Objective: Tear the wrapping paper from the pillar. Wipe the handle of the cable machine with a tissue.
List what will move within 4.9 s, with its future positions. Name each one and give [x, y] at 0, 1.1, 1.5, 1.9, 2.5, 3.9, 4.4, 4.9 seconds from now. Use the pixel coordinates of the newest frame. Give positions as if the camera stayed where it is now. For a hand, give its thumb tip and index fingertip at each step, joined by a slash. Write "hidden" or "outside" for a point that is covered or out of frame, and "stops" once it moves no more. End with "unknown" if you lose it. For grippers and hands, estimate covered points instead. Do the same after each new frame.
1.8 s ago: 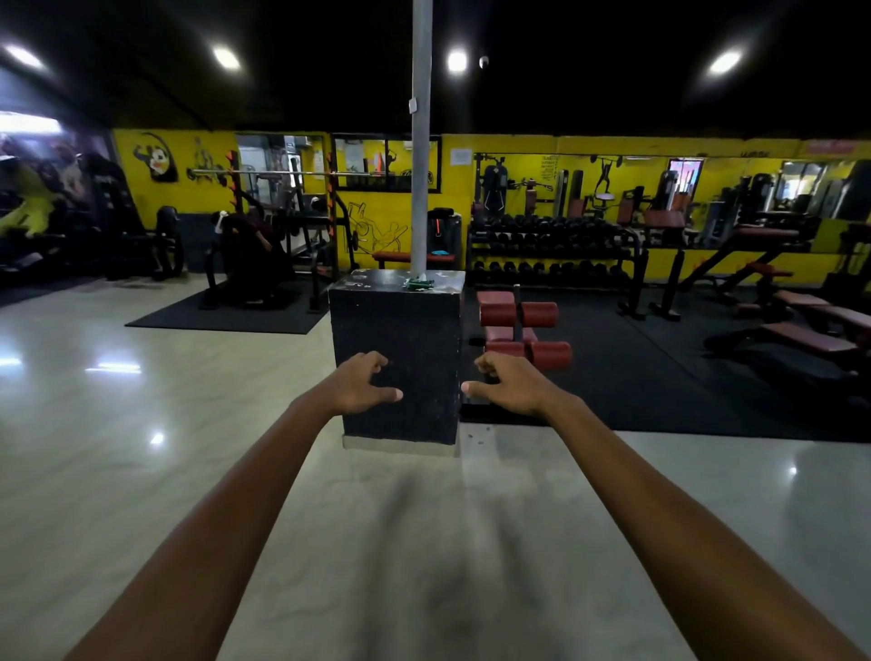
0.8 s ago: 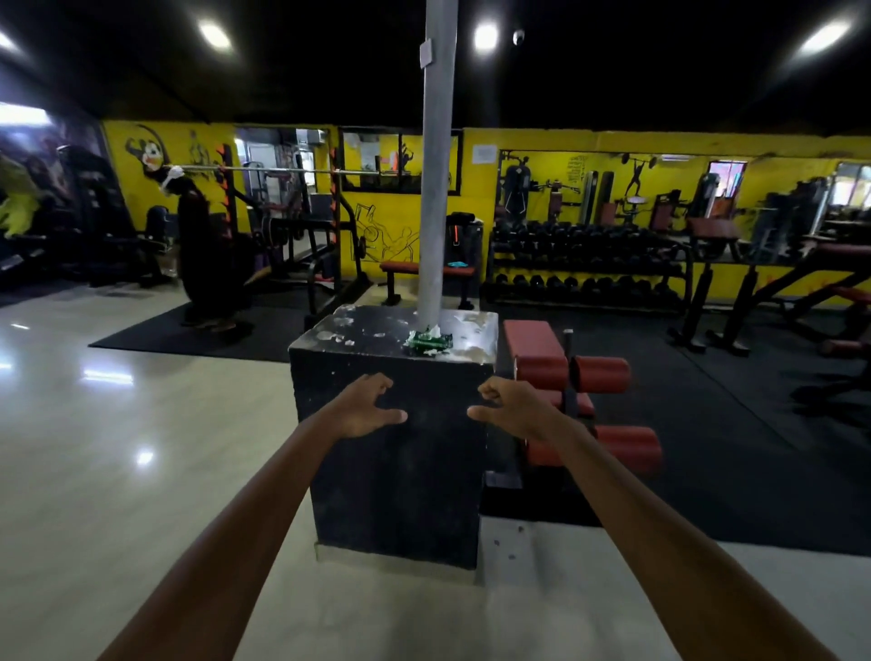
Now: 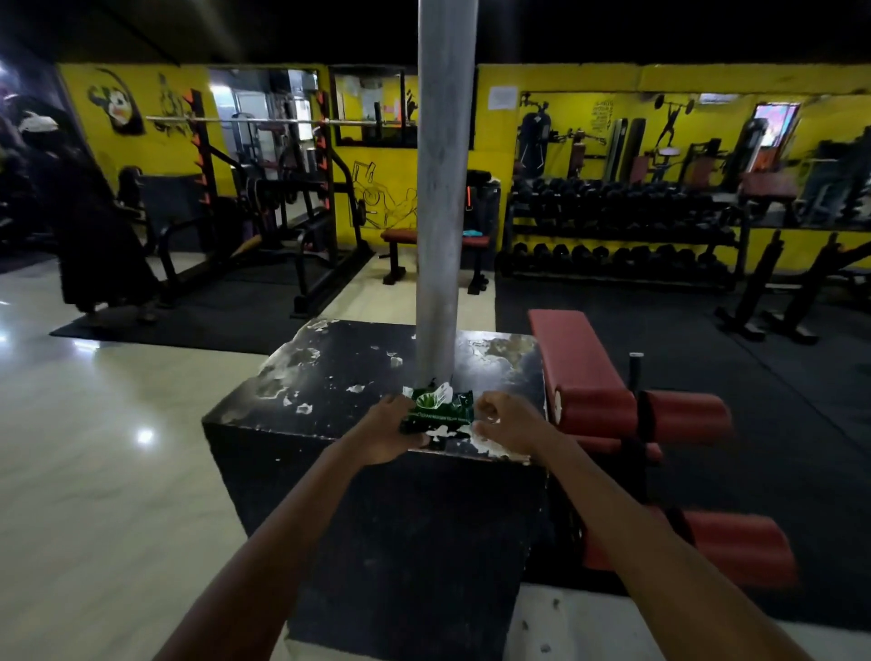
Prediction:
white tissue: [441, 395] [441, 395] [442, 394] [440, 394] [438, 382] [481, 361] [646, 404] outside
left hand: [423, 438]/[412, 408] [432, 387]/[426, 389] [431, 397]/[430, 397] [426, 401]/[427, 395] [432, 400]/[428, 399] [460, 383]/[451, 386] [587, 400]/[577, 401] outside
right hand: [475, 427]/[479, 422] [451, 395]/[456, 396] [451, 390]/[452, 388] [453, 386]/[453, 386] [453, 373]/[458, 373] [502, 348]/[505, 349] [682, 396]/[688, 398] outside

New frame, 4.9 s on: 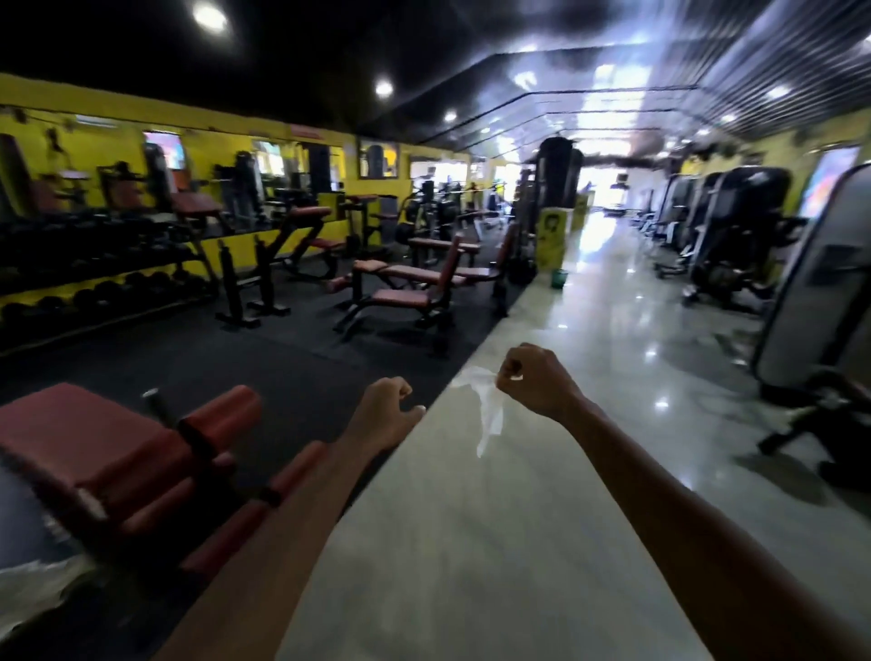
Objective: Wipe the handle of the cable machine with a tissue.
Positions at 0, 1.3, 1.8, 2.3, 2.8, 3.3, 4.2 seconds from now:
white tissue: [486, 401] outside hidden hidden hidden hidden hidden
left hand: [437, 409]/[422, 395] outside unknown

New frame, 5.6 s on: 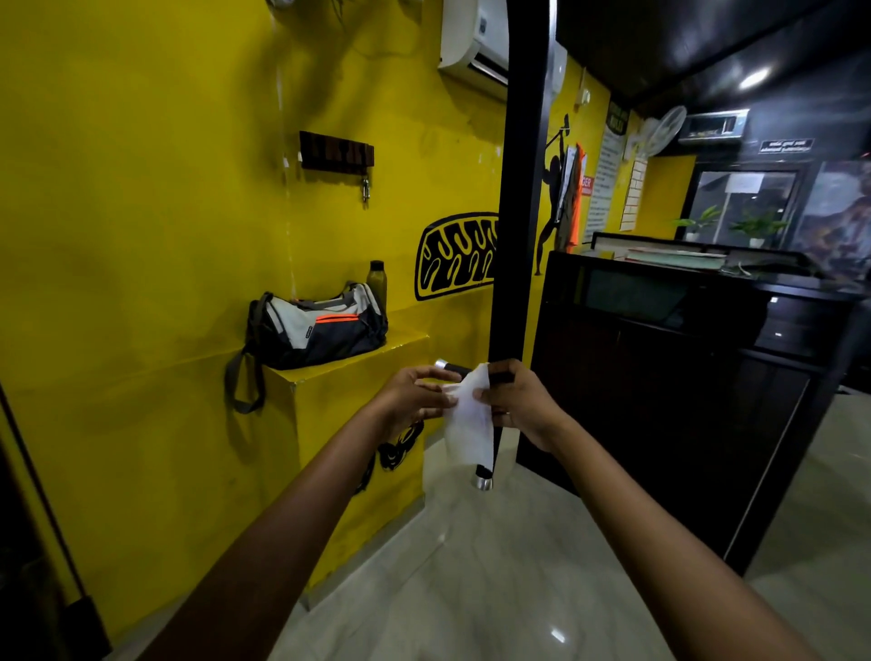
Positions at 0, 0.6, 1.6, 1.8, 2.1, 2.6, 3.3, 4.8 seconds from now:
white tissue: [470, 416] [475, 421] [458, 403] [457, 402] [455, 402] [456, 403] [460, 393] [507, 398]
left hand: [455, 402]/[459, 381] [458, 413]/[456, 394] [450, 376]/[443, 379] [448, 376]/[442, 379] [446, 373]/[440, 378] [446, 374]/[440, 377] [447, 393]/[449, 381] [465, 389]/[459, 361]
right hand: [476, 395]/[486, 370] [477, 409]/[476, 396] [472, 406]/[482, 394] [469, 405]/[479, 394] [467, 406]/[473, 399] [464, 401]/[470, 398] [467, 405]/[479, 377] [511, 391]/[507, 381]

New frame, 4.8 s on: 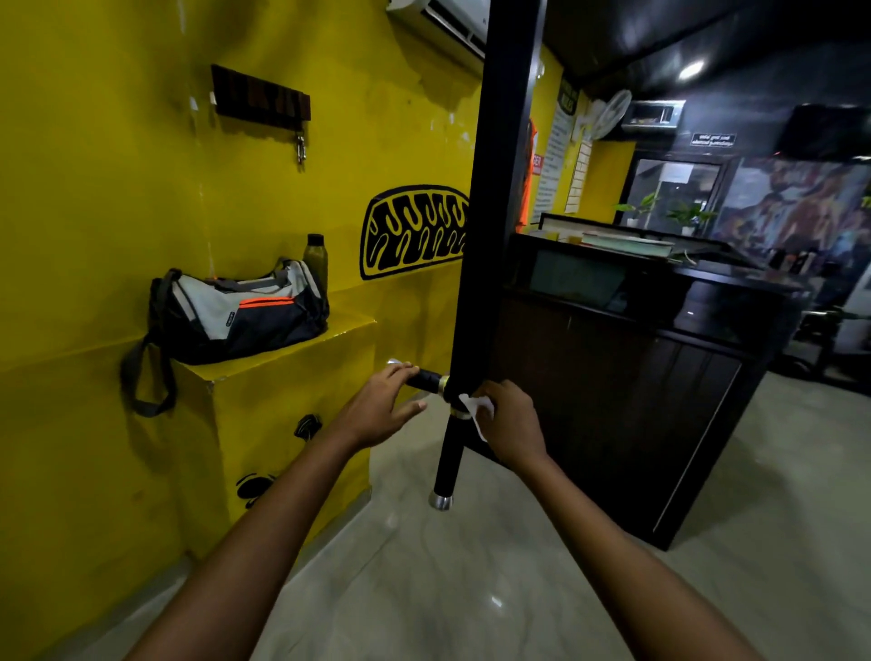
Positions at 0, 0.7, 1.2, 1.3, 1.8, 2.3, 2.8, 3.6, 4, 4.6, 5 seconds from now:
white tissue: [475, 410] [458, 412] [449, 422] [446, 433] [439, 433] [445, 429] [441, 449] [433, 484] [433, 486] [443, 451] [427, 502]
left hand: [425, 402]/[417, 365] [434, 404]/[430, 362] [424, 412]/[432, 368] [424, 415]/[432, 369] [429, 417]/[432, 364] [431, 417]/[433, 366] [433, 421]/[432, 369] [431, 426]/[432, 369] stops
right hand: [480, 403]/[474, 389] [465, 415]/[454, 404] [457, 429]/[457, 429] [444, 432]/[453, 438] [443, 446]/[445, 442] [450, 434]/[453, 439] [445, 467]/[445, 463] [437, 478]/[441, 485] [434, 480]/[443, 495] [445, 469]/[447, 459] [437, 501]/[434, 503]

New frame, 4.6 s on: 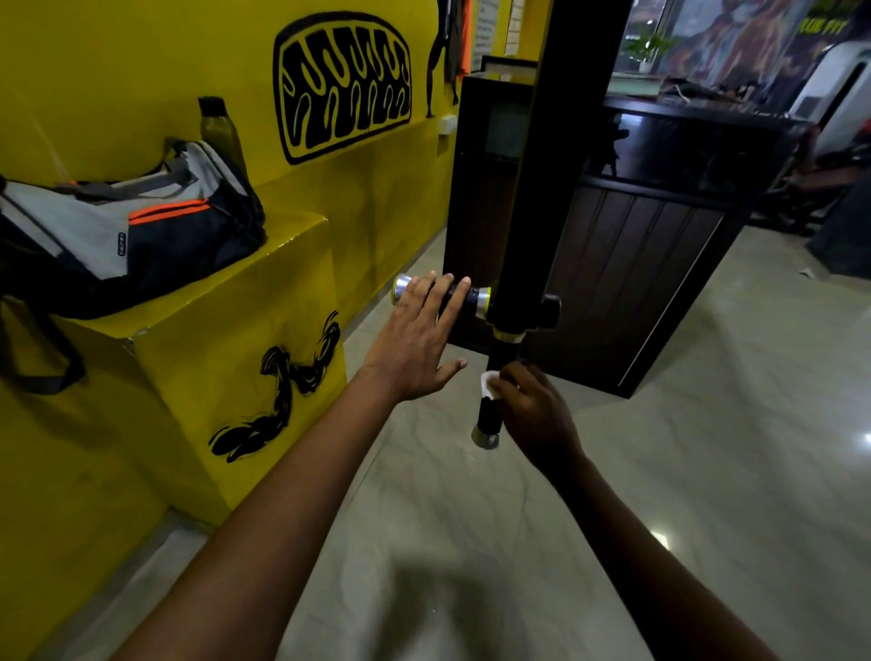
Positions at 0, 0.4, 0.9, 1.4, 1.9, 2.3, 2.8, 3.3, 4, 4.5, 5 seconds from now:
white tissue: [489, 384] [477, 446] [527, 352] [510, 396] [503, 430] [525, 363] [494, 332] [484, 369] [479, 380] [484, 343] [496, 358]
left hand: [469, 359]/[459, 281] [468, 360]/[460, 281] [469, 362]/[460, 279] [470, 365]/[460, 280] [467, 367]/[461, 280] [466, 370]/[460, 281] [455, 369]/[461, 280] [469, 342]/[462, 280] stops
right hand: [494, 405]/[496, 394] [490, 442]/[484, 445] [525, 351]/[521, 347] [509, 400]/[503, 402] [516, 410]/[507, 416] [529, 345]/[521, 343] [500, 354]/[503, 334] [493, 401]/[490, 391] [492, 399]/[499, 405] [504, 357]/[497, 344] [532, 351]/[525, 345]

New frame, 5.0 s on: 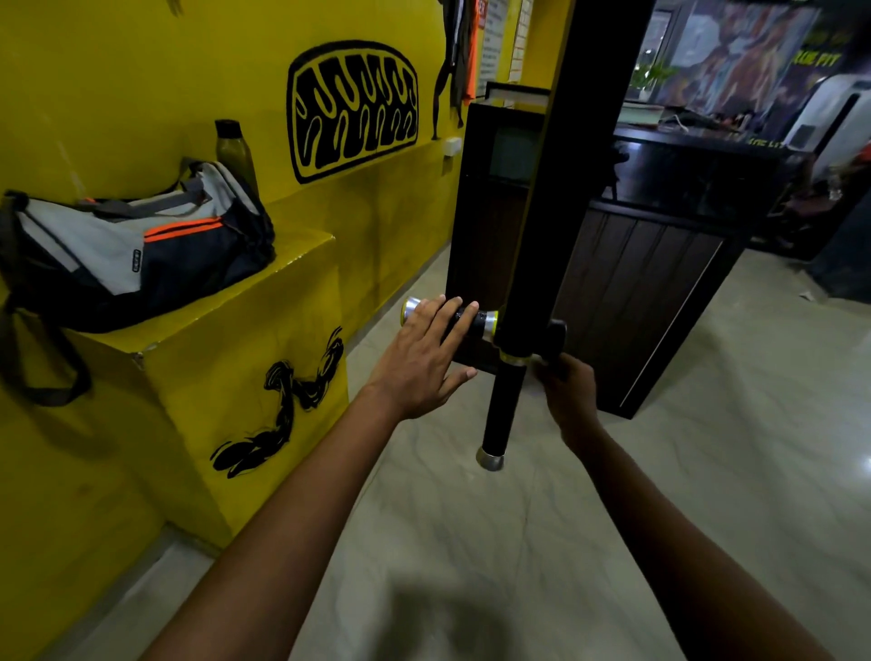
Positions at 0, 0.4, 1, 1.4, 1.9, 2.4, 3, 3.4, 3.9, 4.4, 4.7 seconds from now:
white tissue: [501, 380] [510, 391] [522, 407] [532, 374] [513, 347] [496, 333] [479, 319] [468, 310] hidden hidden hidden
left hand: [475, 365]/[467, 304] [476, 368]/[468, 305] [475, 368]/[467, 304] [474, 369]/[471, 304] [536, 213]/[582, 133] [536, 190]/[592, 121] [542, 188]/[596, 122] [549, 190]/[605, 123] [547, 190]/[599, 125] [539, 188]/[588, 121] [548, 189]/[601, 123]
right hand: [536, 373]/[529, 367] [519, 432]/[503, 431] [530, 405]/[514, 394] [532, 375]/[530, 363] [518, 353]/[523, 352] [466, 358]/[466, 331] [423, 341]/[420, 326] [487, 363]/[485, 342] [472, 307]/[468, 294] [417, 280]/[423, 277] [453, 289]/[448, 280]

